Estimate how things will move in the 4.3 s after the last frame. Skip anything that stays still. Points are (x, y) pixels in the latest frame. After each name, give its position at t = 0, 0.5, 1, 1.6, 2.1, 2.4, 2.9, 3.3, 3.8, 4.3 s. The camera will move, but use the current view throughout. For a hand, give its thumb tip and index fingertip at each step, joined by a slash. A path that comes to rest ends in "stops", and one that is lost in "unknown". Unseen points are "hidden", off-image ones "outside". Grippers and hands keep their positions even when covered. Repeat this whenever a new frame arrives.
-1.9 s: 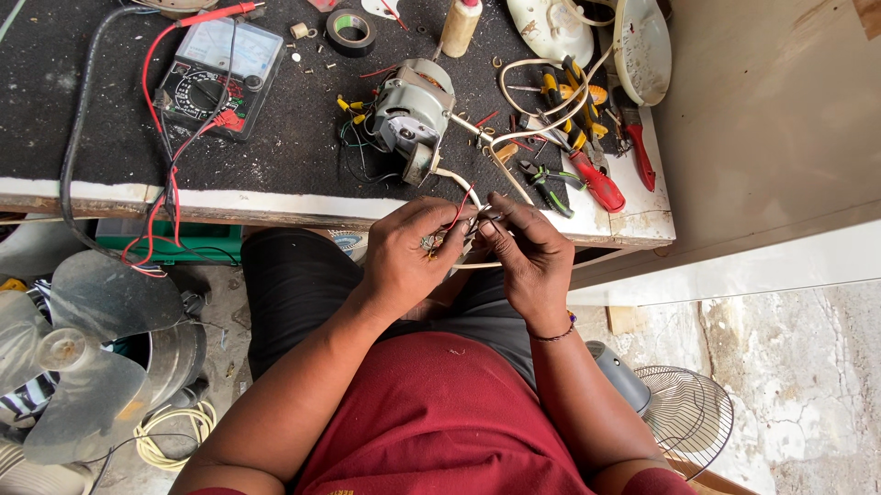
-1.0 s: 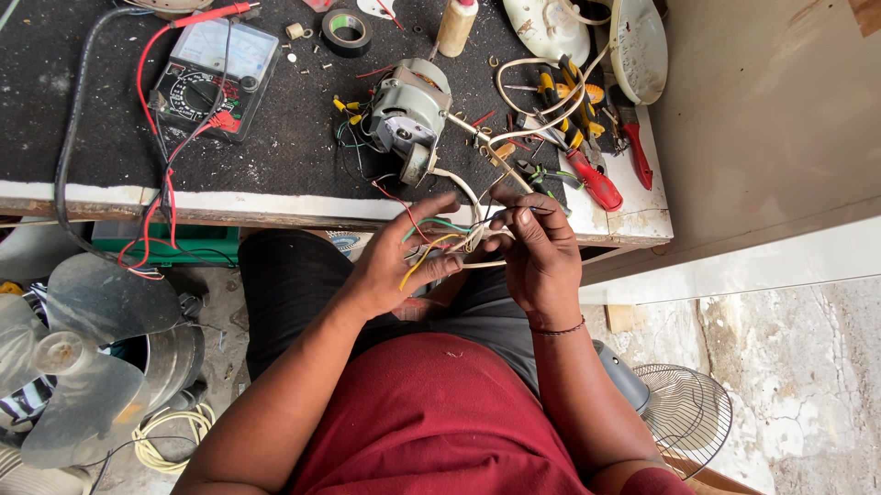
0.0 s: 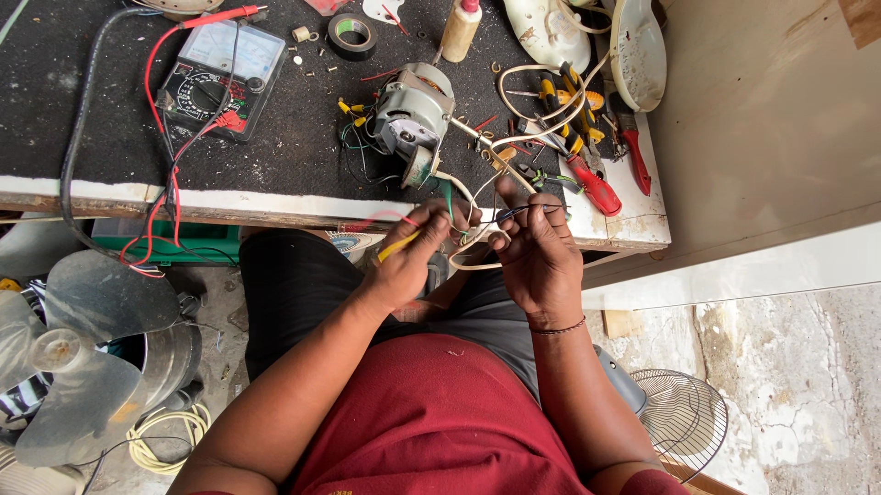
left hand: (447, 216)/(463, 222) (390, 181)/(410, 205) (474, 216)/(457, 211) (485, 219)/(488, 205) (467, 203)/(473, 195) (472, 205)/(476, 196) (471, 207)/(476, 198) (484, 223)/(492, 210) (488, 232)/(492, 219) (483, 228)/(486, 223)
right hand: (536, 210)/(531, 202) (544, 207)/(541, 199) (530, 218)/(526, 209) (505, 221)/(502, 208) (505, 223)/(510, 208) (498, 228)/(509, 208) (502, 225)/(509, 212) (499, 227)/(502, 220) (498, 231)/(501, 226) (495, 233)/(497, 224)

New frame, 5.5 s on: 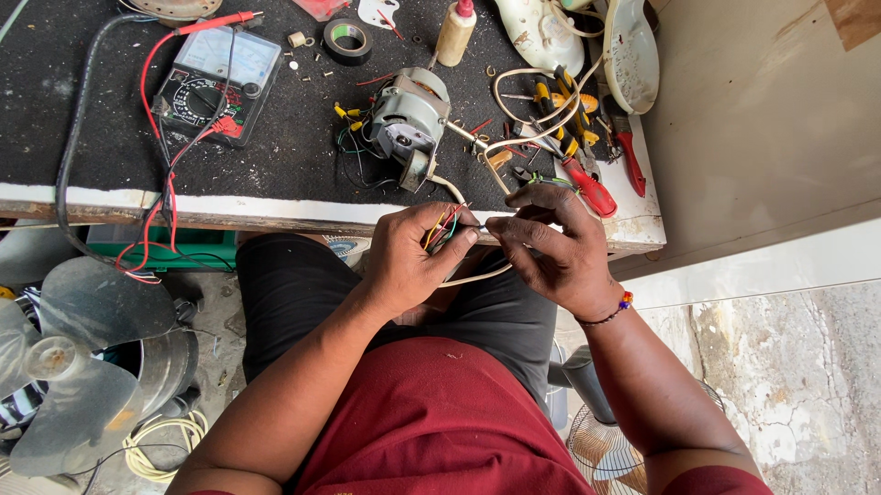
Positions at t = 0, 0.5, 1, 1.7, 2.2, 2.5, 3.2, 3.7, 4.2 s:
right hand: (499, 226)/(491, 224) (506, 229)/(494, 229) (499, 226)/(496, 223) (493, 248)/(503, 222) (491, 227)/(491, 225) (495, 244)/(493, 249) (486, 233)/(489, 226) (492, 227)/(500, 218) (492, 223)/(495, 227)

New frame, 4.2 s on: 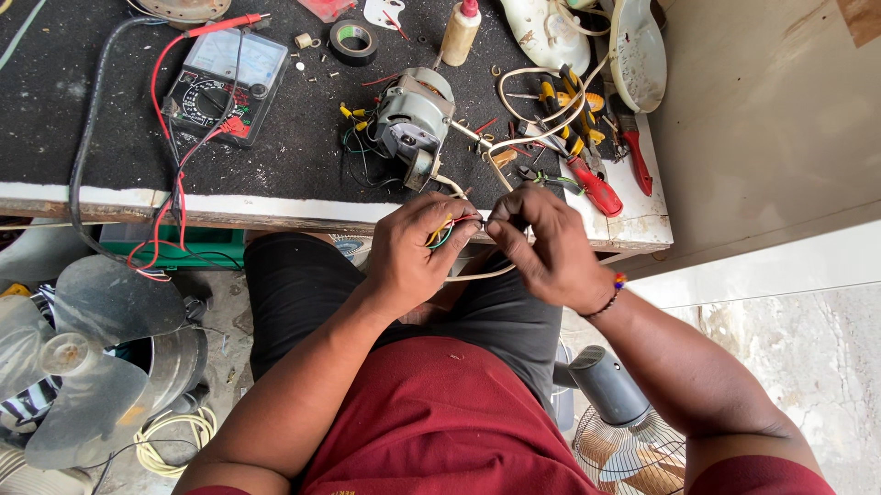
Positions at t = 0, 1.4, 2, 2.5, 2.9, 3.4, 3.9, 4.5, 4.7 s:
grey metal fan motor: (414, 117) (414, 117) (414, 117) (414, 117) (414, 117) (406, 117) (405, 90) (418, 76) (418, 76)
white cable with coloured wire ends: (454, 228) (468, 217) (450, 198) (403, 180) (371, 164) (371, 176) (352, 157) (362, 128) (361, 128)
left hand: (473, 223)/(475, 213) (458, 282)/(438, 206) (453, 208)/(456, 177) (397, 177)/(411, 140) (371, 169)/(384, 161) (371, 180)/(380, 169) (355, 156)/(359, 148) (356, 121)/(365, 115) (358, 124)/(368, 110)
right hand: (494, 222)/(496, 226) (531, 154)/(542, 146) (543, 157)/(550, 153) (467, 220)/(460, 177) (454, 175)/(470, 124) (434, 164)/(383, 71) (409, 144)/(430, 48) (415, 150)/(419, 116) (374, 162)/(381, 126)

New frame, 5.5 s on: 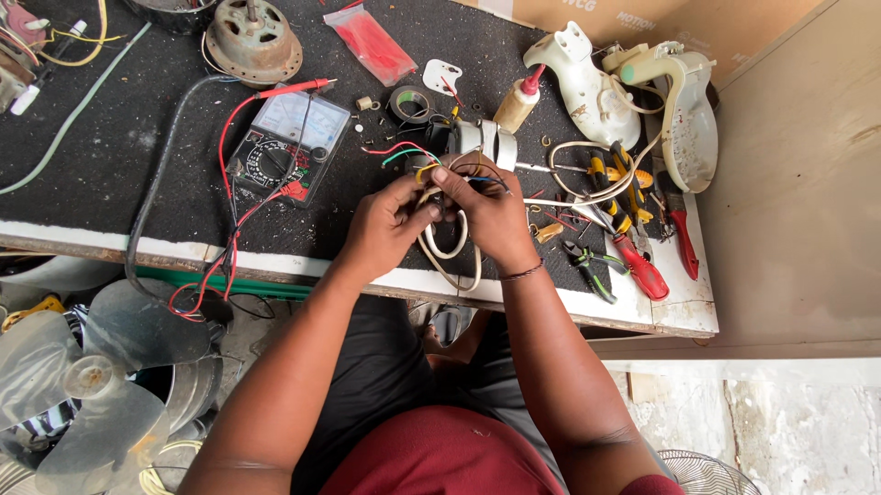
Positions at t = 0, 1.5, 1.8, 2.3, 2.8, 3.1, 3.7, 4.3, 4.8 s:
grey metal fan motor: (480, 146) (480, 146) (480, 146) (468, 150) (442, 154) (445, 158) stops
white cable with coloured wire ends: (432, 187) (435, 180) (437, 184) (427, 180) (374, 167) (386, 177) stops
cream fan housing with green knob: (687, 117) (687, 117) (687, 117) (687, 117) (687, 117) (687, 117) (687, 117) (687, 117) (691, 99)
left hand: (435, 209)/(440, 182) (426, 193)/(438, 187) (424, 196)/(439, 195) (418, 194)/(433, 195) (365, 185)/(382, 185) (377, 190)/(390, 192) (383, 194)/(397, 195) stops
right hand: (434, 171)/(437, 176) (471, 199)/(478, 179) (531, 183)/(556, 144) (521, 171)/(521, 164) (484, 196)/(481, 201) (489, 221)/(502, 196) (510, 213)/(508, 234) (518, 213)/(513, 230) (630, 133)/(651, 148)

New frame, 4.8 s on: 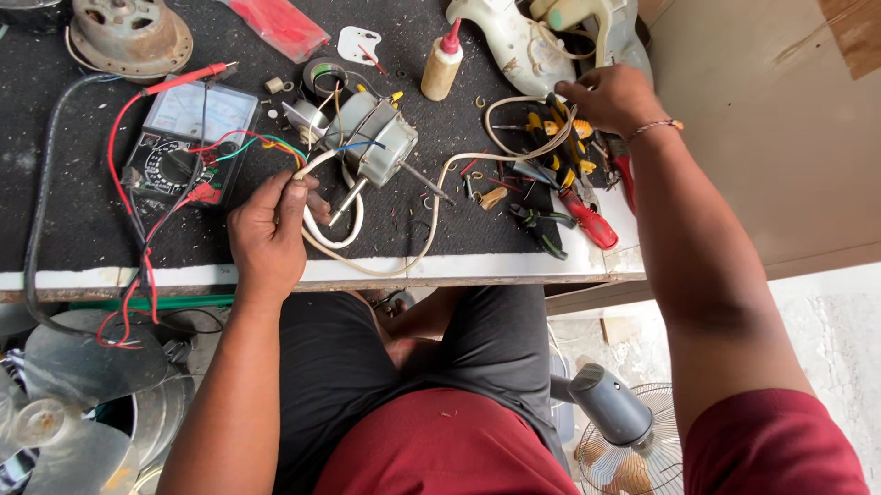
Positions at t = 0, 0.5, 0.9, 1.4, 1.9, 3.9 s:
cream fan housing with green knob: (619, 41) (621, 40) (650, 7) outside outside outside
right hand: (561, 85)/(585, 98) (617, 23)/(619, 27) outside outside outside unknown

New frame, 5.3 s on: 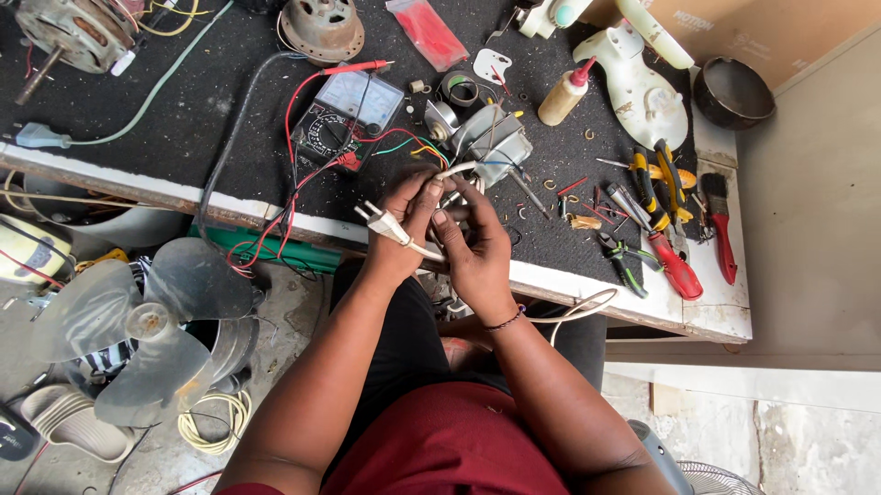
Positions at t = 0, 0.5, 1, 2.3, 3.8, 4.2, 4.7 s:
white cable with coloured wire ends: (449, 170) (493, 191) (504, 181) (563, 186) (531, 186) (507, 184) (504, 189)
cream power cord with plug: (424, 250) (446, 256) (442, 243) (392, 245) (494, 221) (480, 227) (476, 237)
left hand: (437, 181)/(451, 180) (477, 198)/(484, 172) (454, 248)/(467, 240) (393, 201)/(407, 201) (526, 192)/(527, 199) (501, 200)/(509, 198) (493, 201)/(492, 193)
right hand: (440, 213)/(452, 182) (465, 202)/(457, 230) (477, 200)/(468, 213) (545, 202)/(534, 213) (504, 220)/(497, 239) (517, 235)/(522, 220) (567, 238)/(572, 233)

